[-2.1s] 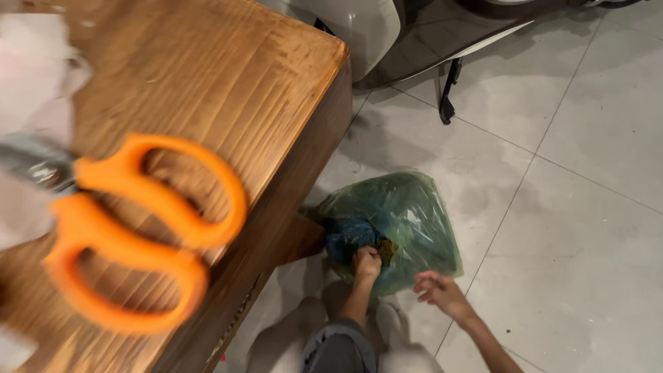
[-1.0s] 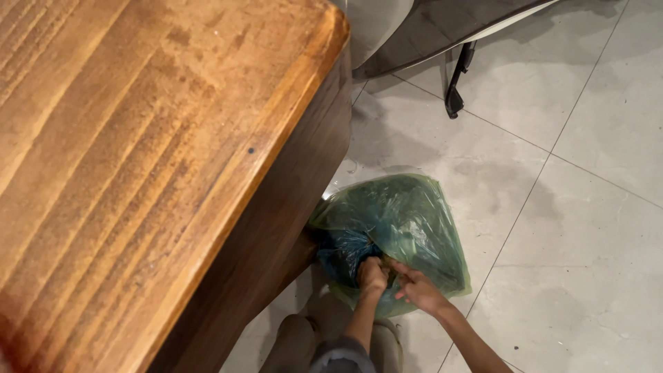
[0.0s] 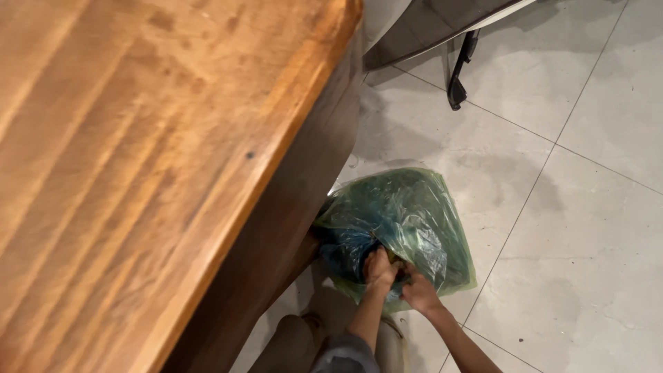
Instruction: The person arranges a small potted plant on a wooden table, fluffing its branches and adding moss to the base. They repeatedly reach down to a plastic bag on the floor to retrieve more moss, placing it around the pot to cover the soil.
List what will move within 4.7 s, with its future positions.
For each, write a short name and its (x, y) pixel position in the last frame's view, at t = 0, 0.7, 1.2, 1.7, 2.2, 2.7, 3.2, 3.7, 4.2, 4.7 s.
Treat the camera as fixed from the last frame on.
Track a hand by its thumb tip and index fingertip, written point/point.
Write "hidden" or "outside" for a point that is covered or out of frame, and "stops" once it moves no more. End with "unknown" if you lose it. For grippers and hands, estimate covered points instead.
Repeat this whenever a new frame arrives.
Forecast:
clump of green-brown moss: (395, 267) (388, 261) (389, 261) (391, 282) (393, 275) (395, 268) (392, 273) (388, 272) (391, 258) (451, 231)
green plastic bag: (399, 232) (400, 232) (402, 233) (401, 235) (404, 235) (405, 232) (405, 234) (406, 233) (407, 236) (426, 316)
left hand: (400, 263)/(385, 254) (391, 262)/(386, 263) (375, 263)/(378, 261) (378, 269)/(381, 267) (392, 263)/(390, 260) (394, 264)/(391, 262) (391, 266)/(381, 268) (391, 266)/(381, 266) (398, 237)/(394, 243) (457, 219)/(448, 221)
right hand: (403, 293)/(407, 263) (391, 290)/(396, 268) (393, 293)/(394, 269) (398, 306)/(389, 309) (410, 304)/(406, 306) (391, 278)/(409, 264) (395, 281)/(404, 267) (401, 284)/(400, 252) (408, 282)/(407, 262) (425, 317)/(529, 229)

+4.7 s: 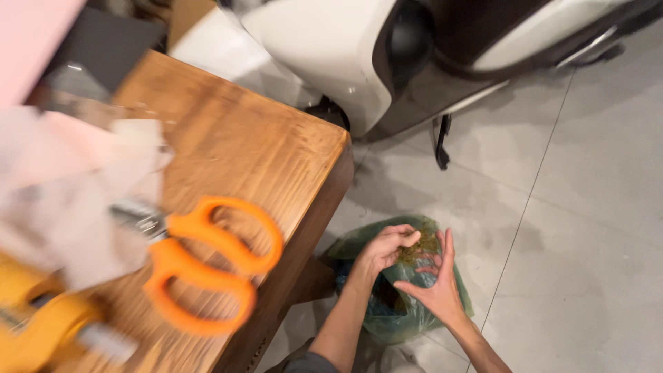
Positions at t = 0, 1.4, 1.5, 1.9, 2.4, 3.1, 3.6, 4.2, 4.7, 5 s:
right hand: (398, 282)/(450, 229) outside outside outside outside outside outside outside outside outside

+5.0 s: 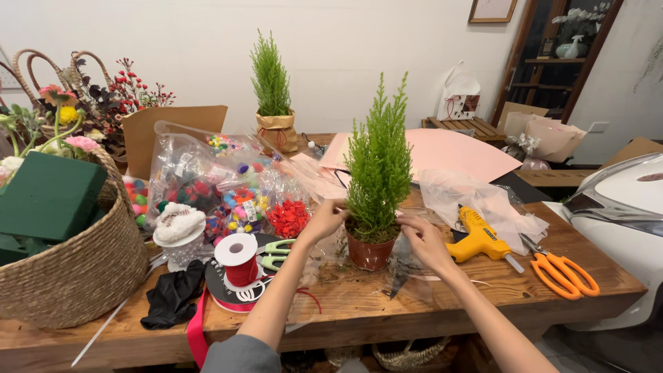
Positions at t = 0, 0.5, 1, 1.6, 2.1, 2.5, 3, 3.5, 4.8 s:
left hand: (354, 214)/(357, 208) (354, 222)/(361, 222) (353, 245)/(347, 226) (336, 213)/(335, 197) (354, 196)/(351, 188) (340, 218)/(340, 206) (336, 190)/(332, 183) (354, 169)/(356, 159) (366, 137)/(360, 132)
right hand: (404, 226)/(394, 220) (393, 225)/(390, 232) (407, 233)/(403, 223) (392, 216)/(403, 204) (403, 204)/(405, 197) (401, 222)/(402, 214) (413, 210)/(416, 202) (402, 175)/(405, 166) (411, 150)/(413, 147)

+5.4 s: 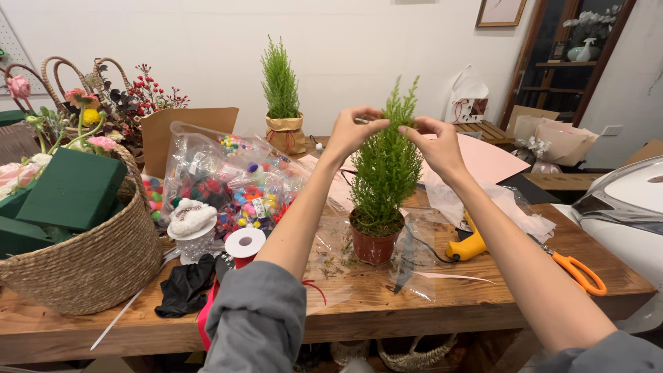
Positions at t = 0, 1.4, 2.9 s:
left hand: (394, 124)/(385, 114) (379, 121)/(375, 110) (346, 147)/(345, 137)
right hand: (398, 129)/(404, 122) (389, 128)/(394, 110) (427, 160)/(429, 156)

